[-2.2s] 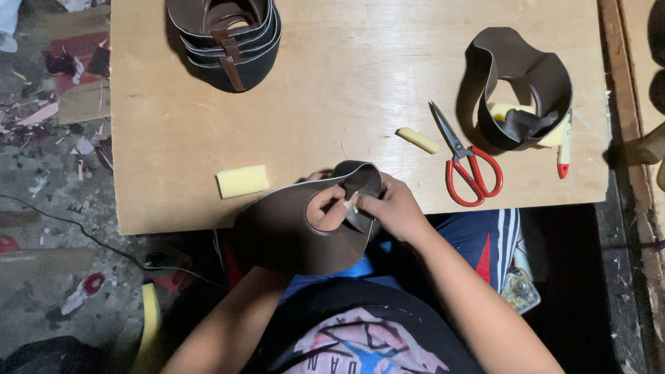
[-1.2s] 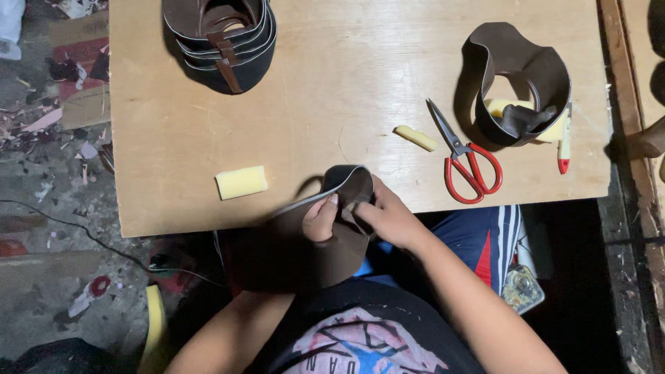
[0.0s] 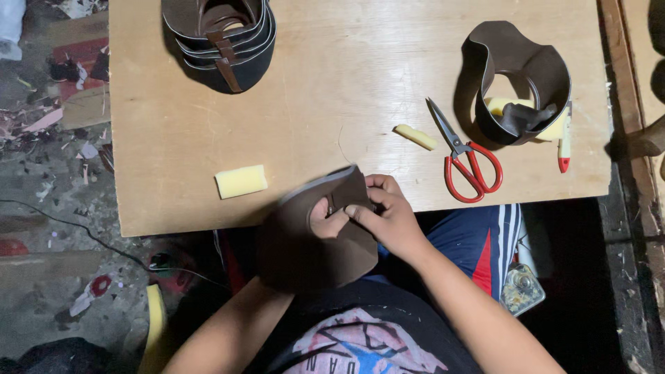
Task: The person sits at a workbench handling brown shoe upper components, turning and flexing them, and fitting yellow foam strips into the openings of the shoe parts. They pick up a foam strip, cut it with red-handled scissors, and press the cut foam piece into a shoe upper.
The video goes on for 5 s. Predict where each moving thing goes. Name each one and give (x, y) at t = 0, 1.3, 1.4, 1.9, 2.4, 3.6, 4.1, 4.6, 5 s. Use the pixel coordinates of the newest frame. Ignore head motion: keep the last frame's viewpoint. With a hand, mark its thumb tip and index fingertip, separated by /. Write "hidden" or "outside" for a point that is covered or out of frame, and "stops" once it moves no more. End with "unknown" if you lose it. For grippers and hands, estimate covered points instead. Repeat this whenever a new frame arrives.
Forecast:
brown and black shoe upper: (317, 235) (341, 237) (345, 232) (342, 242) (342, 239) (336, 238) (341, 234) (337, 243) (341, 244)
left hand: (353, 209)/(366, 192) (328, 206)/(346, 211) (335, 213)/(350, 211) (332, 189)/(340, 188) (329, 180)/(336, 172) (320, 176)/(332, 170) (327, 179)/(336, 174) (332, 182)/(338, 180) (338, 186)/(343, 184)
right hand: (352, 210)/(351, 200) (359, 201)/(371, 186) (359, 201)/(366, 184) (356, 211)/(370, 201) (355, 210)/(363, 202) (342, 216)/(342, 195) (348, 195)/(366, 195) (351, 197)/(366, 189) (356, 194)/(363, 193)

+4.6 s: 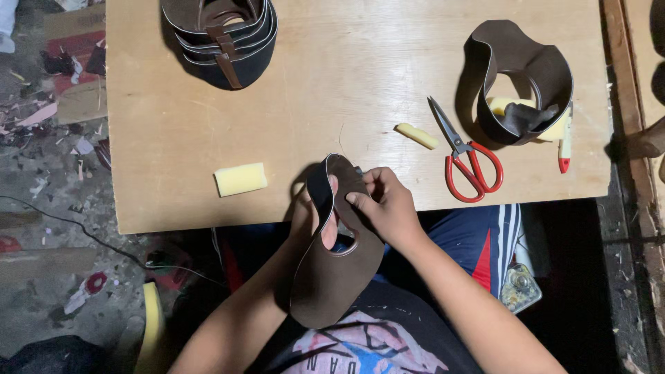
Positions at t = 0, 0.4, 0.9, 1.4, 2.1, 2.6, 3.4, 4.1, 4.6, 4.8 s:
brown and black shoe upper: (337, 241) (340, 242) (349, 245) (353, 238) (328, 228) (347, 195) (328, 227) (405, 144) (408, 158) (384, 175)
left hand: (332, 181)/(338, 178) (338, 184)/(342, 182) (337, 184)/(345, 186) (350, 189)/(354, 190) (355, 200)/(368, 182) (356, 210)/(367, 185) (350, 199)/(361, 193) (352, 190)/(357, 187) (360, 171)/(360, 163) (351, 168)/(354, 154)
right hand: (351, 195)/(366, 187) (356, 193)/(363, 191) (363, 201)/(379, 194) (365, 202)/(369, 194) (369, 195)/(377, 186) (372, 199)/(373, 190) (367, 197)/(378, 189) (400, 172)/(404, 171) (386, 171)/(389, 167) (390, 170)/(394, 161)

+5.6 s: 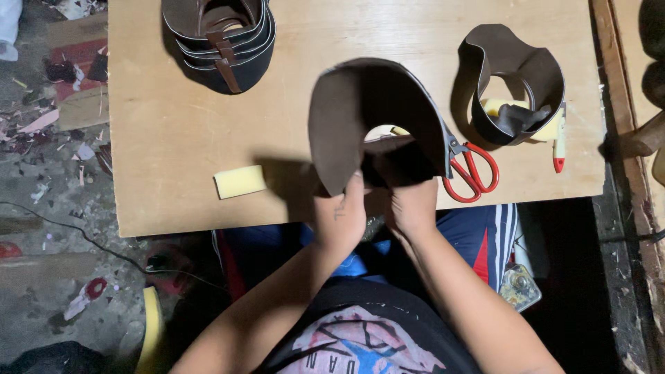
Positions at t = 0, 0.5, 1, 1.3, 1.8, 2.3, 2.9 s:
brown and black shoe upper: (374, 127) (406, 171) (419, 133) (342, 260) (355, 273) (355, 273) (356, 265)
left hand: (353, 171)/(355, 159) (356, 173)/(340, 137) (361, 195)/(349, 154) (361, 203)/(359, 176) (346, 192)/(349, 188) (345, 192)/(344, 184) (347, 199)/(352, 190)
right hand: (382, 163)/(388, 150) (378, 161)/(375, 154) (393, 154)/(391, 152) (372, 191)/(371, 184) (353, 200)/(364, 192) (362, 216)/(372, 207) (369, 202)/(373, 197)

